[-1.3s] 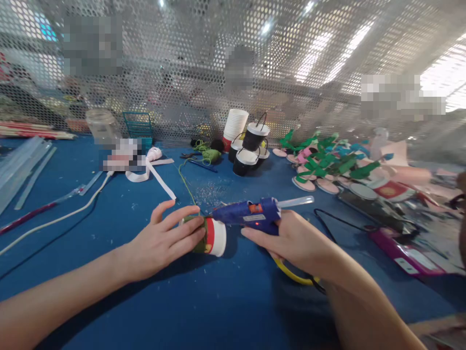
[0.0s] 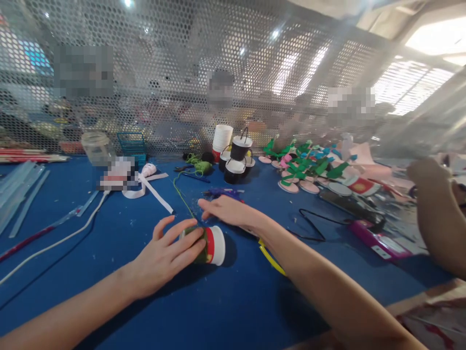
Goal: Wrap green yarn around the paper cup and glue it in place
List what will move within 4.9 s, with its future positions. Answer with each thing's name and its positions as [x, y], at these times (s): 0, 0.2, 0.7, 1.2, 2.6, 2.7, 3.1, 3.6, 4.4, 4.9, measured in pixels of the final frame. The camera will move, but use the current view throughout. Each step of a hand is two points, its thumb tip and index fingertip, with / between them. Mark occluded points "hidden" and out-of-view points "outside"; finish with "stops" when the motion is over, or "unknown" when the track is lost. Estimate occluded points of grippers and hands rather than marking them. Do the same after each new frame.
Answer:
yarn-wrapped paper cup: [205, 245] [206, 244] [205, 242] [208, 246] [205, 249] [204, 249] [206, 253] stops
green yarn strand: [182, 197] [185, 198] [201, 196] [197, 200] [192, 196] [191, 195] [191, 197] [189, 200] stops
left hand: [192, 249]/[205, 244] [191, 249]/[205, 242] [196, 250]/[202, 231] [196, 250]/[204, 240] [198, 263]/[201, 235] [198, 264]/[200, 234] [198, 273]/[200, 245] [195, 269]/[203, 243] [199, 261]/[208, 241] [199, 262]/[208, 243]
right hand: [199, 202]/[205, 219] [187, 216]/[192, 225] [205, 196]/[207, 205] [200, 204]/[204, 213] [200, 220]/[204, 228] [200, 221]/[204, 229] [198, 223]/[203, 231] [196, 228]/[202, 236] [194, 225]/[196, 230] [235, 189]/[241, 196]

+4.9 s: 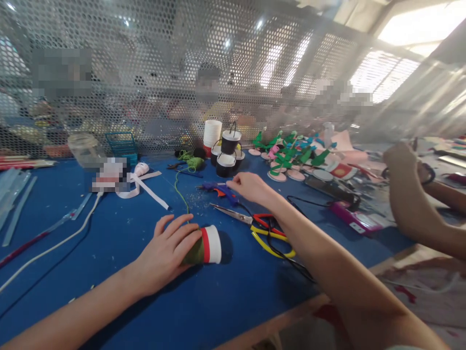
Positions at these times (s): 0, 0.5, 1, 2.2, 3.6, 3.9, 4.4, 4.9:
yarn-wrapped paper cup: [202, 245] [200, 246] [194, 234] [192, 228] [196, 232] [196, 232] [194, 230] [191, 229]
blue hot glue gun: [221, 190] [223, 171] [236, 201] [240, 226] [239, 217] [235, 214] [238, 220] [238, 225]
left hand: [196, 253]/[203, 235] [195, 252]/[202, 236] [184, 236]/[196, 227] [182, 228]/[192, 223] [182, 232]/[195, 229] [183, 234]/[196, 229] [181, 231]/[194, 223] [182, 236]/[191, 221]
right hand: [227, 183]/[233, 190] [229, 186]/[229, 178] [226, 217]/[230, 221] [233, 236]/[235, 241] [233, 231]/[245, 242] [234, 230]/[245, 244] [233, 234]/[256, 250] [233, 238]/[252, 254]

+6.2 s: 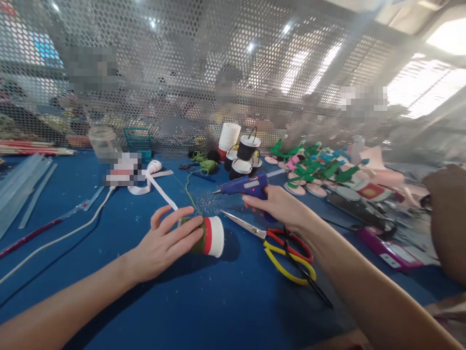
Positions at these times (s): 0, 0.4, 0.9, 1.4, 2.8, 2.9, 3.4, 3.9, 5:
yarn-wrapped paper cup: [204, 235] [205, 240] [210, 243] [211, 246] [202, 232] [202, 232] [201, 244] stops
blue hot glue gun: [246, 187] [232, 193] [237, 202] [237, 202] [237, 202] [237, 202] [237, 202] [237, 202] [234, 196]
green yarn strand: [188, 193] [188, 193] [198, 195] [206, 200] [201, 197] stops
left hand: [187, 237]/[202, 233] [187, 241]/[202, 238] [189, 245]/[205, 242] [192, 243]/[209, 239] [192, 236]/[202, 226] [197, 243]/[201, 224] [198, 262]/[205, 230] [199, 265]/[205, 230] [197, 255]/[205, 235]
right hand: [241, 199]/[249, 206] [226, 195]/[232, 205] [205, 211]/[210, 215] [214, 205]/[219, 213] [206, 220]/[203, 220] [207, 225]/[203, 216] [209, 260]/[205, 228] [211, 261]/[205, 229] [239, 203]/[241, 202]

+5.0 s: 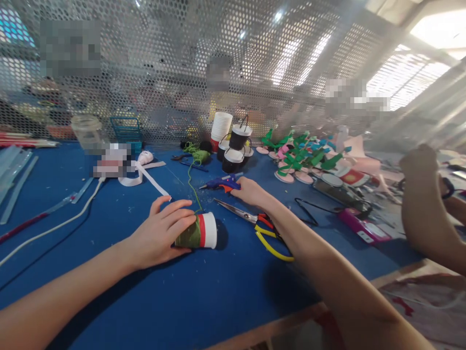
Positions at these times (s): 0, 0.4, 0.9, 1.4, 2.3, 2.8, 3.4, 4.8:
blue hot glue gun: [226, 184] [235, 186] [239, 206] [239, 211] [242, 206] [243, 205] [240, 203] [245, 210]
left hand: [191, 241]/[197, 222] [191, 237]/[198, 220] [188, 234]/[195, 213] [189, 234]/[195, 214] [190, 233]/[198, 218] [187, 231]/[200, 224] stops
right hand: [231, 192]/[233, 190] [232, 204]/[232, 201] [235, 223]/[240, 225] [236, 227]/[239, 229] [238, 223]/[240, 222] [239, 221]/[241, 219] [239, 219]/[238, 217] [243, 227]/[252, 234]

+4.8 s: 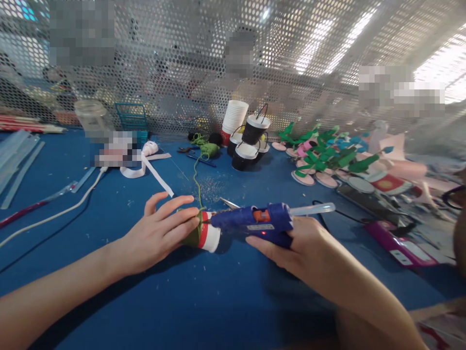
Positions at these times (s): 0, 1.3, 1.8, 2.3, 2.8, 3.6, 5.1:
yarn-wrapped paper cup: [201, 230] [202, 232] [201, 233] [198, 226] [198, 229] [205, 239] [209, 240]
blue hot glue gun: [256, 220] [253, 211] [255, 214] [256, 213] [241, 175] [243, 187] [243, 187]
green yarn strand: [197, 183] [197, 183] [197, 183] [197, 183] [197, 183] [197, 184] [209, 188]
left hand: [188, 231]/[199, 224] [187, 232]/[201, 228] [186, 230]/[200, 226] [187, 229]/[198, 221] [186, 228]/[199, 224] [188, 235]/[205, 233] [193, 240]/[209, 235]
right hand: [251, 237]/[260, 244] [247, 226]/[246, 219] [248, 230]/[251, 229] [246, 232]/[254, 233] [243, 178]/[248, 191] [196, 204]/[201, 213] [206, 191]/[210, 204]

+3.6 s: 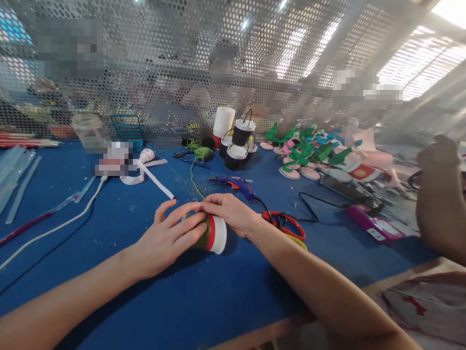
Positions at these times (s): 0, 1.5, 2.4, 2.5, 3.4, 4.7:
yarn-wrapped paper cup: [207, 233] [210, 234] [207, 239] [206, 240] [207, 239] [202, 242]
green yarn strand: [195, 185] [207, 187] [205, 186] [206, 186] [203, 184] [200, 187]
left hand: [192, 231]/[206, 228] [196, 235]/[210, 229] [201, 256]/[206, 222] [201, 255]/[206, 223] [199, 245]/[202, 238] [165, 198]/[160, 202]
right hand: [196, 203]/[201, 211] [204, 191]/[209, 202] [202, 206]/[210, 215] [201, 206]/[210, 216] [202, 207]/[210, 218] [200, 212]/[208, 223]

